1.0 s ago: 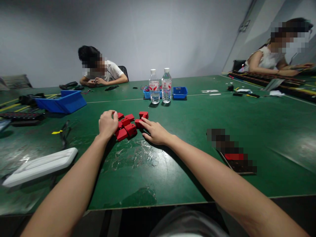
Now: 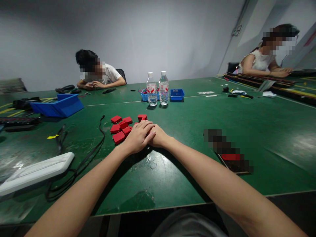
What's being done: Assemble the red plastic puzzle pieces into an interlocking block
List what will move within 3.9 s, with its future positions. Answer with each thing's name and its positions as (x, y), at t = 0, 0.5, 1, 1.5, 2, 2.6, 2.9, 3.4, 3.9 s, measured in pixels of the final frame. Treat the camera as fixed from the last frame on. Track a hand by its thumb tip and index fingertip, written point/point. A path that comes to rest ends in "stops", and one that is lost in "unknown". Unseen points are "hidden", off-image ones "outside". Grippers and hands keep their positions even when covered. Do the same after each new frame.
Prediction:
partly assembled red puzzle block: (142, 118) (148, 121) (153, 124) (156, 123) (148, 123) (149, 127) stops
left hand: (155, 133)/(156, 127) (153, 129)/(150, 118) (153, 134)/(153, 124) (154, 130)/(153, 126) (148, 124)/(148, 126) (151, 128)/(148, 126) stops
right hand: (142, 136)/(138, 131) (143, 129)/(143, 124) (156, 119)/(159, 120) (158, 120)/(162, 114) (151, 120)/(153, 119) (153, 129)/(152, 129) stops

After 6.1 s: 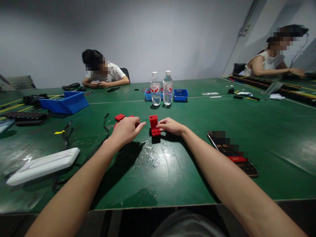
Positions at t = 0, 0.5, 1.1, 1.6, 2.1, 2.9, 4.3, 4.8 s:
partly assembled red puzzle block: (155, 126) (155, 126) (162, 119) (157, 126) stops
flat red plastic puzzle piece: (123, 137) (123, 138) (149, 129) (150, 131) (157, 125) (166, 116) stops
left hand: (146, 126)/(139, 130) (129, 140)/(121, 140) (150, 117)/(149, 126) (152, 123)/(154, 124) (157, 127)/(152, 121) (155, 128)/(152, 123) stops
right hand: (155, 128)/(155, 129) (155, 127)/(155, 129) (161, 118)/(157, 119) (158, 125)/(155, 125) (155, 124)/(154, 126) (164, 113)/(169, 113) (170, 110)/(165, 113) (167, 111)/(165, 115)

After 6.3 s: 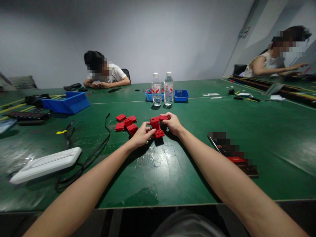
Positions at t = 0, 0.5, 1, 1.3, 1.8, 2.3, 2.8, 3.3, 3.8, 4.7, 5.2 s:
partly assembled red puzzle block: (157, 128) (157, 128) (157, 127) (157, 127) (157, 127) (157, 127) (157, 128) (152, 125) stops
flat red plastic puzzle piece: (164, 118) (166, 118) (166, 117) (165, 118) (166, 117) (169, 114) (167, 116) (160, 120) (158, 124) (158, 122) (158, 125)
left hand: (157, 130)/(154, 125) (156, 129)/(154, 125) (157, 130)/(154, 125) (156, 130)/(154, 125) (156, 129)/(153, 125) (156, 129)/(153, 125) (155, 129)/(152, 126) (150, 124)/(147, 123) (153, 124)/(150, 122) (155, 121)/(158, 125) (160, 131)/(155, 123)
right hand: (161, 123)/(164, 117) (162, 120)/(166, 116) (165, 120)/(167, 114) (164, 120)/(167, 116) (164, 119)/(168, 115) (169, 116)/(168, 112) (165, 111)/(166, 113) (161, 113)/(159, 117) (158, 117)/(154, 118) (159, 116)/(154, 118) (161, 123)/(156, 119)

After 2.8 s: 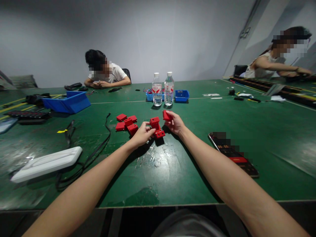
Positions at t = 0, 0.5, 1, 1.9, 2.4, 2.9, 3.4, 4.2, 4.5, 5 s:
partly assembled red puzzle block: (157, 128) (153, 125) (149, 125) stops
flat red plastic puzzle piece: (167, 116) (161, 120) (158, 124) (159, 122) (158, 125) (157, 125) (157, 123) (164, 116) (162, 117) (159, 121)
left hand: (156, 129)/(152, 126) (150, 124)/(148, 123) (153, 124)/(150, 122) (156, 121)/(159, 125) (161, 130)/(156, 123) (161, 130)/(155, 123) (160, 127)/(159, 126) (158, 123)/(156, 123) (158, 124)/(154, 124) (159, 125)/(154, 124)
right hand: (166, 111)/(167, 113) (161, 113)/(159, 117) (159, 117)/(154, 118) (160, 116)/(155, 118) (162, 122)/(157, 119) (161, 125)/(156, 119) (159, 122)/(155, 124) (165, 110)/(157, 117) (165, 110)/(159, 116) (157, 115)/(159, 117)

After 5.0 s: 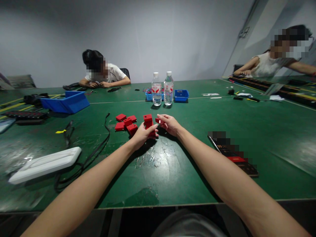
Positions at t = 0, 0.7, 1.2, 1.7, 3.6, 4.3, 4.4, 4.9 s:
right hand: (157, 115)/(159, 117) (162, 112)/(157, 117) (157, 118)/(155, 117) (159, 112)/(158, 116) (156, 117)/(152, 116) stops

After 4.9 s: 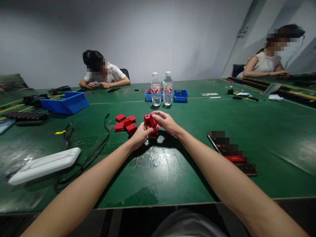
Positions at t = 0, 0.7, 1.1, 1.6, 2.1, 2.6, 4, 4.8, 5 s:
left hand: (158, 128)/(155, 122) (158, 128)/(152, 121) (157, 127)/(153, 121) (157, 128)/(153, 121) (157, 129)/(154, 121) (156, 128)/(154, 121) (157, 127)/(154, 122) (156, 128)/(151, 127) (138, 116)/(138, 116)
right hand: (153, 116)/(151, 116) (152, 117)/(153, 119) (151, 116)/(150, 118) (153, 115)/(152, 117) (154, 116)/(154, 116) (153, 117)/(154, 117) (151, 123)/(149, 120) stops

